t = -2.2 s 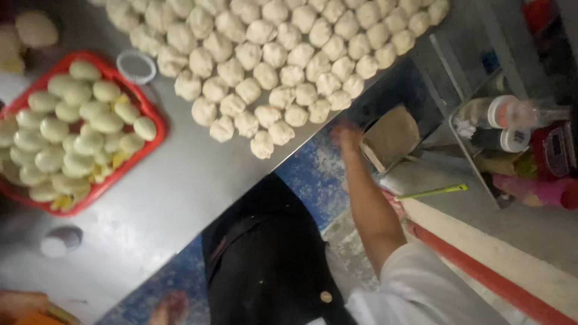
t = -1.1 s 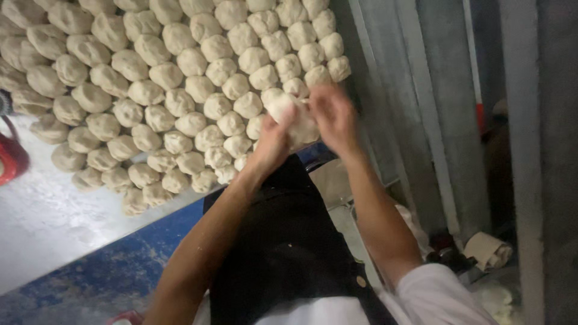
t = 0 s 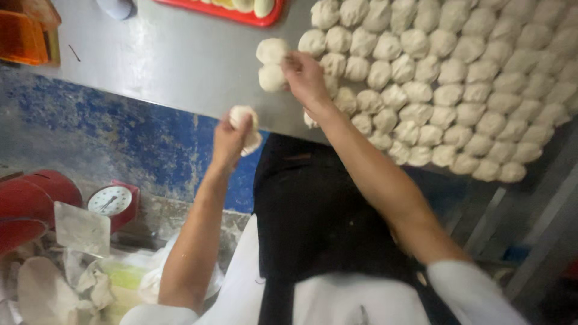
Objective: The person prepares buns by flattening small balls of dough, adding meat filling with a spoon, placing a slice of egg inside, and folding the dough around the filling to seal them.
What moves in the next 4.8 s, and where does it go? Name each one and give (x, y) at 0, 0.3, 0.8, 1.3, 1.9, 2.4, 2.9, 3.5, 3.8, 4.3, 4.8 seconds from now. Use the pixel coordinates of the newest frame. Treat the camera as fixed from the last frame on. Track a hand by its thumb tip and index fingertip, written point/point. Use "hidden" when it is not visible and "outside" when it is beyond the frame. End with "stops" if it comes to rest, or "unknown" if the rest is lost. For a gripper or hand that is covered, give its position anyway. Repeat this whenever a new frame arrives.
pair of dough balls: (245, 127) (225, 86) (239, 78) stops
pair of dough balls: (273, 64) (263, 72) stops
pair of dough balls: hidden hidden hidden hidden outside (547, 82) (280, 115) (235, 125) (219, 123) (235, 104) (245, 110)
dough ball: hidden hidden hidden hidden hidden outside outside (260, 100) (271, 105) stops
left hand: (249, 117)/(250, 117) (234, 89)/(224, 74) (311, 67)/(305, 36) (284, 58)/(284, 49) (370, 53)/(377, 17) (517, 62)/(518, 60) (286, 107)/(277, 101) (248, 126)/(242, 119) (237, 119)/(228, 109) (248, 108)/(224, 103) (300, 94)/(272, 79)
right hand: (285, 66)/(286, 62) (307, 128)/(304, 124) (373, 138)/(371, 131) (398, 139)/(398, 130) outside outside outside (270, 100)/(270, 89) (292, 115)/(291, 105) (353, 125)/(352, 116) (547, 93)/(566, 93)

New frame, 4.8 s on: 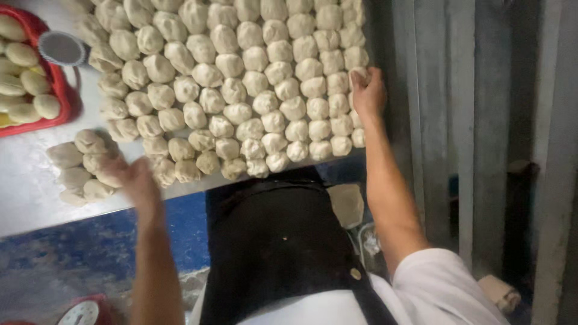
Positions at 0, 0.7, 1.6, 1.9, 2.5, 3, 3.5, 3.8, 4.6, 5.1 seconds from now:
pair of dough balls: (359, 79) (310, 137) (46, 205) (69, 155) (26, 180) stops
pair of dough balls: (359, 129) (355, 114) (258, 148) (215, 172) (61, 181) (10, 160) hidden hidden (38, 168) (38, 168)
pair of dough balls: hidden hidden hidden hidden hidden hidden (345, 50) (301, 74) (48, 188) (62, 138)
pair of dough balls: hidden hidden hidden hidden hidden hidden hidden hidden (276, 112) (92, 226)
left hand: (144, 159)/(107, 157) (322, 136)/(324, 127) (84, 214)/(38, 203) (80, 163)/(44, 148) (47, 198)/(45, 177) (31, 177)/outside (276, 121)/(268, 96) (289, 57)/(289, 45) (3, 209)/outside (104, 201)/(112, 181)
right hand: (352, 70)/(367, 64) (363, 97)/(372, 85) (244, 145)/(253, 139) (186, 180)/(198, 169) (103, 219)/(88, 169) (289, 115)/(295, 94) (349, 30)/(357, 34) (339, 47)/(336, 40) (289, 82)/(296, 77) (107, 229)/(103, 191)

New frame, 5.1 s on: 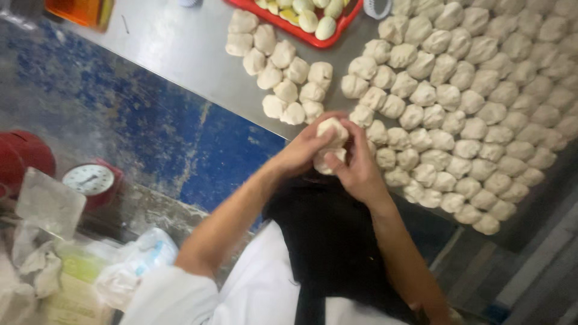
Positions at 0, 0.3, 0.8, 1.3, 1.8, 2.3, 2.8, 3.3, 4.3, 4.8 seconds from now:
pair of dough balls: (331, 144) (239, 70) hidden hidden hidden hidden (183, 52) (183, 52) hidden hidden
pair of dough balls: hidden hidden (505, 216) (520, 210) (463, 207) (289, 166) (218, 102) (207, 104) hidden hidden
clump of dough balls: hidden hidden hidden hidden (527, 204) (522, 192) (402, 185) (279, 162) hidden hidden
clump of dough balls: hidden hidden hidden hidden hidden hidden hidden hidden (526, 146) (541, 179)
left hand: (325, 128)/(331, 117) (245, 60)/(239, 45) (267, 60)/(258, 40) (509, 194)/(505, 183) (466, 188)/(460, 181) (280, 158)/(280, 152) (228, 106)/(212, 93) (267, 147)/(286, 139) (252, 86)/(230, 62) (500, 166)/(497, 144)
right hand: (337, 154)/(349, 125) (358, 158)/(379, 124) (517, 199)/(535, 199) (541, 205)/(534, 209) (525, 194)/(533, 201) (549, 183)/(545, 190) (412, 173)/(425, 178) (296, 189)/(316, 141) (522, 164)/(538, 163) (552, 170)/(544, 171)

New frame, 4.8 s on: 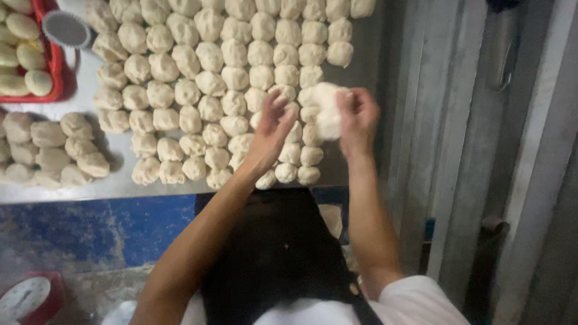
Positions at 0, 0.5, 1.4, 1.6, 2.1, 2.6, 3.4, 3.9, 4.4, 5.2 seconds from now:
clump of dough balls: (327, 108) (175, 196) outside outside hidden hidden hidden hidden hidden hidden
clump of dough balls: hidden hidden (127, 201) (53, 230) (18, 191) (33, 182) hidden hidden hidden hidden
pair of dough balls: hidden hidden hidden hidden hidden (322, 165) (203, 184) outside (25, 203) (25, 203)
clump of dough balls: hidden hidden hidden hidden hidden hidden (337, 126) (274, 147) (34, 186) (70, 197)
left hand: (287, 115)/(280, 96) (180, 178)/(184, 169) (43, 191)/(19, 177) (45, 207)/(64, 195) (27, 191)/outside (53, 184)/(6, 189) (216, 162)/(220, 155) (62, 189)/(25, 191) (90, 185)/(46, 179) (157, 158)/(134, 135)
right hand: (335, 95)/(337, 97) (333, 38)/(341, 36) (115, 188)/(125, 176) (27, 242)/(26, 212) (105, 210)/(113, 188) (330, 155)/(344, 158) (355, 121)/(356, 116) (288, 137)/(303, 129) (88, 192)/(89, 173) (270, 96)/(278, 99)

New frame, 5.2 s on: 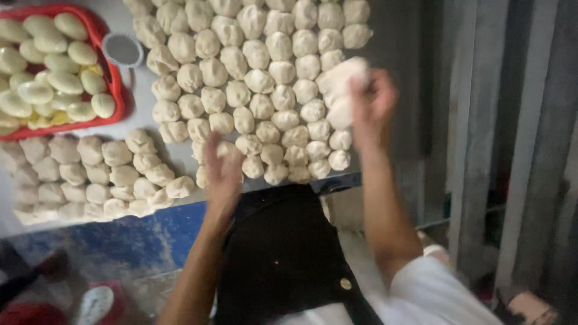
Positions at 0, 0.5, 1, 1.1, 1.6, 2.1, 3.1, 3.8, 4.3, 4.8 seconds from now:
clump of dough balls: (342, 88) (236, 164) (71, 153) (88, 144) (170, 153) stops
dough piece for a bun wrapper: hidden hidden (390, 99) (377, 135) (149, 203) (86, 237) outside outside outside outside
left hand: (236, 160)/(214, 139) (190, 159)/(201, 149) (36, 151)/(30, 146) (66, 143)/(55, 132) (156, 223)/(159, 193) (59, 192)/(89, 162) outside outside outside outside

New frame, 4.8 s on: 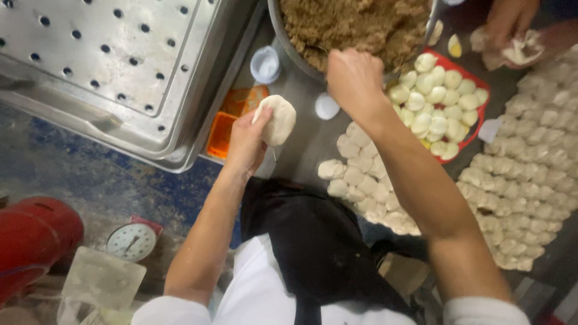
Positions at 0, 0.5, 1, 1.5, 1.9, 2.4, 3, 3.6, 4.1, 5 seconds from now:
dough piece for a bun wrapper: (275, 119) (277, 63) (282, 61) (284, 21) (307, 53) (311, 58) (345, 138) (347, 140) (320, 140) (329, 142)
metal spoon: (318, 50) (308, 52) (329, 47) (363, 53) (348, 57) (365, 63) (404, 93) (404, 93) (404, 93) hidden
boiled egg slice: hidden hidden hidden hidden hidden hidden (462, 109) (429, 102) (349, 140) (344, 139)
left hand: (268, 110)/(278, 107) (276, 61)/(279, 53) (273, 50)/(284, 43) (263, 8)/(282, 4) (309, 45)/(310, 34) (315, 56)/(313, 40) (352, 129)/(352, 123) (352, 132)/(353, 128) (322, 133)/(323, 128) (333, 135)/(333, 131)
right hand: (340, 74)/(340, 70) (319, 78)/(316, 68) (344, 64)/(336, 53) (373, 86)/(372, 64) (359, 91)/(359, 66) (370, 87)/(366, 71) (460, 111)/(463, 107) (424, 110)/(435, 94) (342, 143)/(352, 134) (343, 142)/(344, 133)

